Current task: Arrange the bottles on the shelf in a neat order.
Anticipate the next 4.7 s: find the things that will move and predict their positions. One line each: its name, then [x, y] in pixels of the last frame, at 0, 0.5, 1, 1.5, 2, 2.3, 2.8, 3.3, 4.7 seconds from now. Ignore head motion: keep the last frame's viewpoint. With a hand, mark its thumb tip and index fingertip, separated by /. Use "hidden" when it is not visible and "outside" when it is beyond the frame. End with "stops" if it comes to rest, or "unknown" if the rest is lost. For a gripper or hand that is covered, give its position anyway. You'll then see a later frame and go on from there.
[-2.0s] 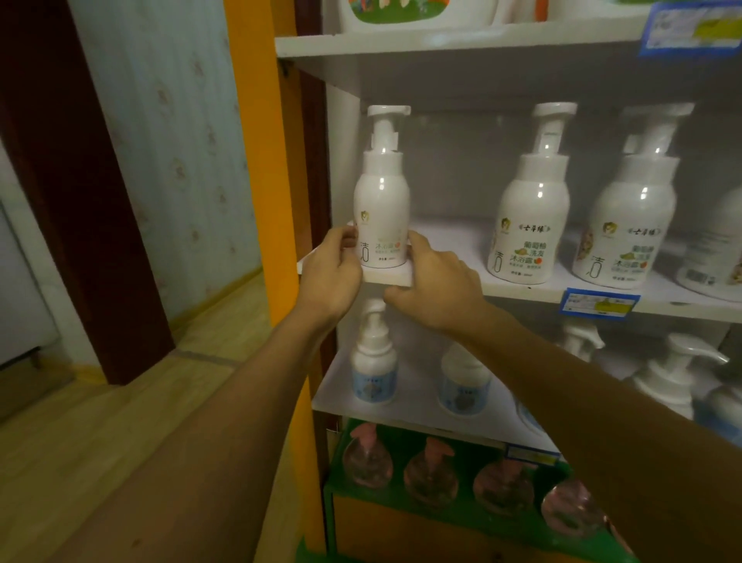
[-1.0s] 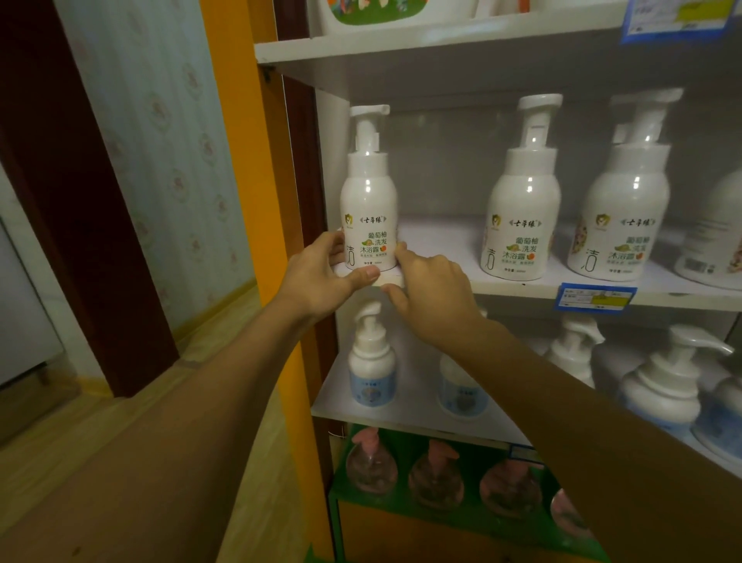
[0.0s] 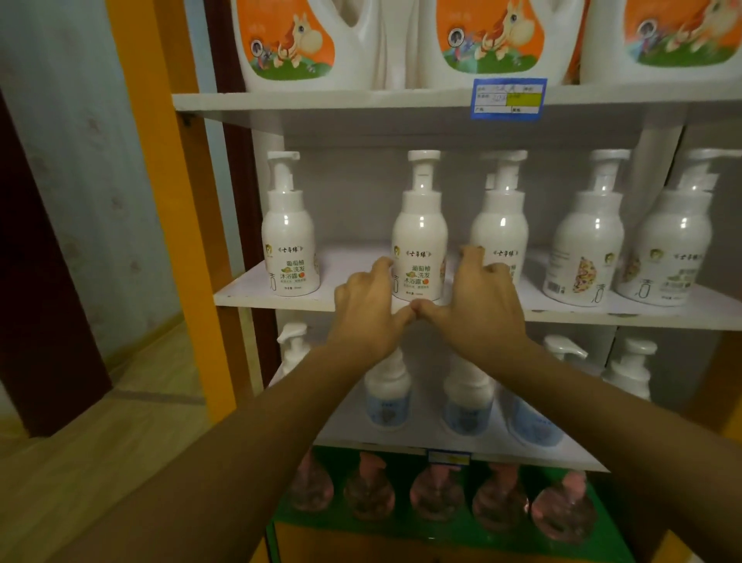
tall white pump bottle: [420, 238] [380, 237] [369, 236] stops
tall white pump bottle: [500, 234] [500, 234] [500, 234] [500, 234] [500, 234] [500, 234] [500, 234] [493, 238] [475, 240]
left hand: [422, 301]/[394, 262] [387, 300]/[364, 275] [363, 298]/[349, 272] [359, 295]/[349, 278] [360, 294]/[347, 280] [360, 296]/[345, 279] [439, 310]/[431, 286] [492, 317]/[465, 288] [479, 316]/[463, 278]
right hand: [412, 300]/[451, 262] [373, 303]/[399, 260] [366, 306]/[389, 269] [368, 304]/[392, 268] [369, 305]/[392, 270] [369, 305]/[395, 268] [485, 311]/[520, 264] [477, 310]/[495, 277] [470, 328]/[494, 273]

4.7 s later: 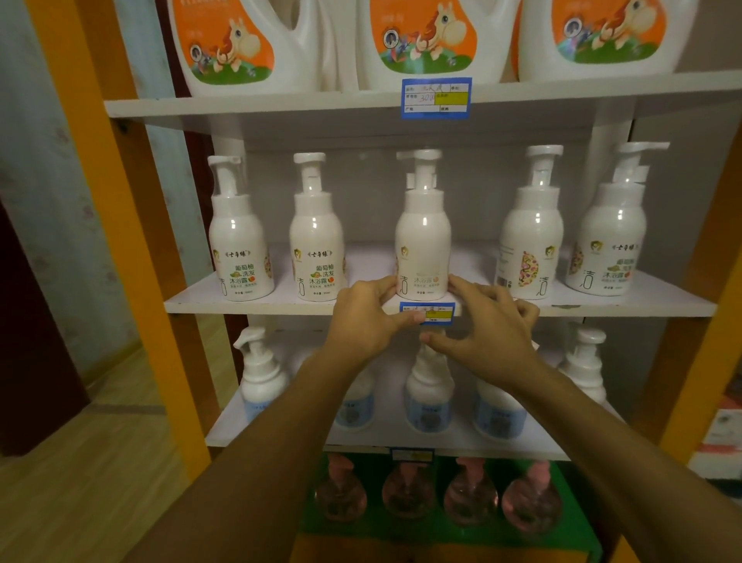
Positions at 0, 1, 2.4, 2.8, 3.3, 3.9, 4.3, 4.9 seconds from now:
left hand: [425, 314]/[412, 276] [423, 308]/[403, 273] [525, 326]/[495, 266] [532, 331]/[503, 269] [524, 332]/[494, 269] [524, 336]/[495, 269] [611, 333]/[599, 289] [618, 340]/[600, 275]
right hand: [419, 326]/[442, 271] [423, 331]/[446, 272] [545, 322]/[549, 279] [525, 331]/[536, 282] [523, 337]/[542, 278] [526, 341]/[544, 279] [621, 316]/[656, 270] [594, 318]/[615, 272]

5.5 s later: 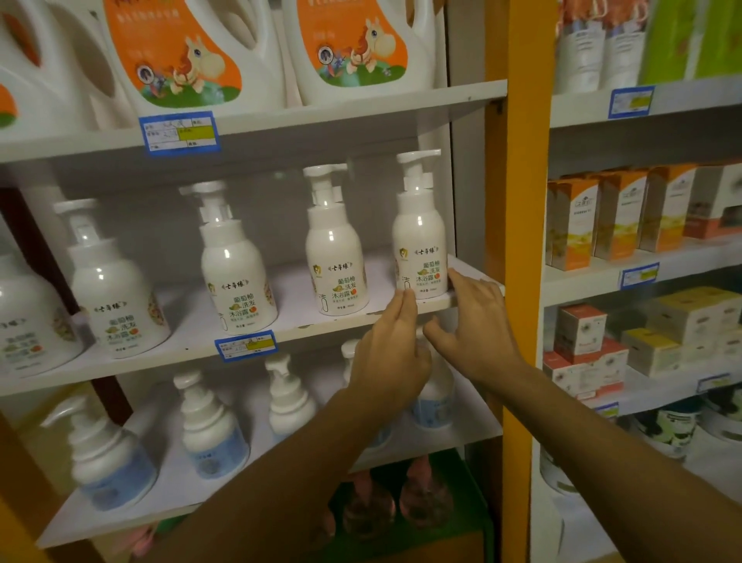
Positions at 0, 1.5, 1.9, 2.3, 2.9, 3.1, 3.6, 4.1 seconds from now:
left hand: [423, 332]/[414, 280] [437, 444]/[420, 402] [436, 455]/[424, 411] [436, 454]/[422, 411] [355, 462]/[338, 431] [371, 463]/[364, 430] [367, 476]/[351, 428] [310, 476]/[314, 453]
right hand: [422, 317]/[438, 271] [437, 445]/[456, 396] [435, 460]/[463, 410] [433, 462]/[462, 413] [374, 466]/[388, 427] [368, 465]/[389, 424] [376, 476]/[396, 423] [354, 468]/[362, 435]

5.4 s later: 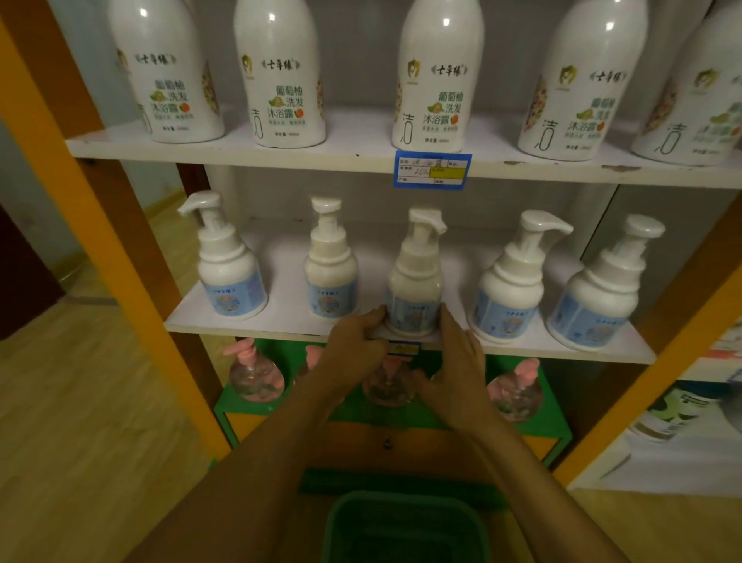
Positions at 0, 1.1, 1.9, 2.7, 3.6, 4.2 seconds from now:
white pump bottle with blue label: [330, 269] [332, 272] [315, 279] stops
left hand: [384, 346]/[394, 304] [314, 322]/[315, 288] [301, 348]/[293, 302] [285, 342]/[283, 305] [229, 311]/[225, 290] [191, 379]/[190, 360]
right hand: [401, 359]/[437, 303] [317, 317]/[339, 276] [311, 351]/[332, 286] [314, 338]/[343, 285] [222, 328]/[236, 283] [259, 390]/[248, 354]

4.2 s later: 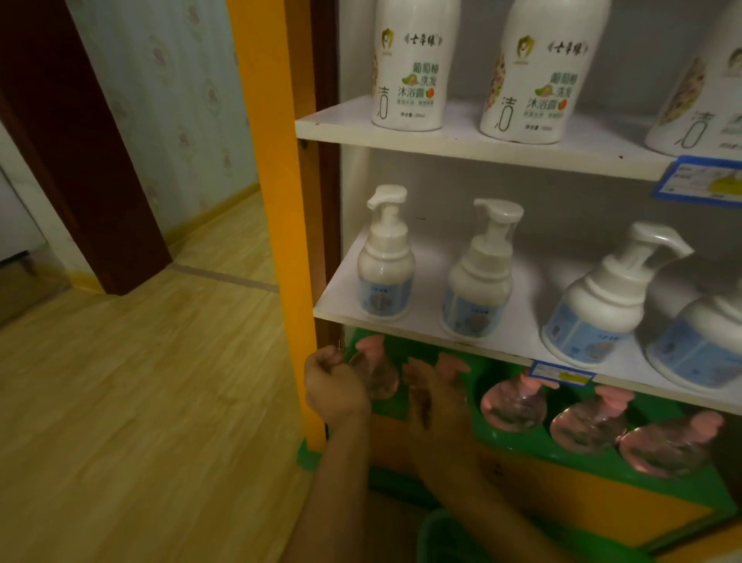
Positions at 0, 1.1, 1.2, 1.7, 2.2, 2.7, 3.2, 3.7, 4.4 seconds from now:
left hand: [337, 370]/[338, 350] [361, 411]/[350, 367] [359, 413]/[348, 368] [359, 424]/[352, 401] [423, 428]/[417, 386] [426, 423]/[415, 383] [424, 428]/[420, 393] [507, 436]/[504, 392] [509, 438]/[503, 400]
right hand: [411, 395]/[404, 356] [385, 424]/[387, 374] [387, 427]/[389, 375] [406, 434]/[405, 398] [449, 430]/[461, 397] [447, 423]/[452, 395] [455, 430]/[460, 395] [537, 445]/[548, 414] [541, 448]/[541, 414]

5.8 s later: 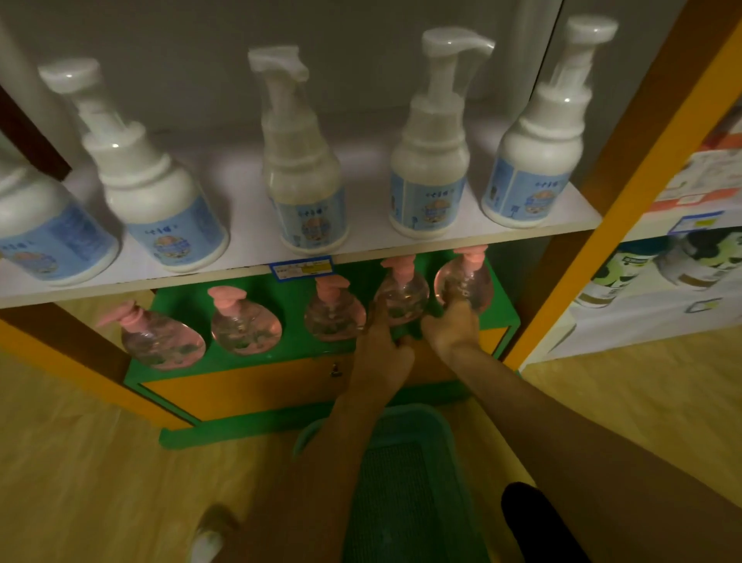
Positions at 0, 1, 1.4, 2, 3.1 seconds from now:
clear pink pump bottle: [401, 294] [418, 296] stops
clear pink pump bottle: [464, 281] [464, 281] [464, 281] [470, 283] [482, 291]
left hand: [407, 335]/[396, 288] [409, 334]/[405, 291] [451, 325]/[458, 290] [478, 293]/[476, 262] [475, 327]/[472, 281]
right hand: [428, 319]/[435, 297] [436, 321]/[432, 298] [486, 308]/[507, 292] [483, 304]/[486, 285] [504, 316]/[510, 286]

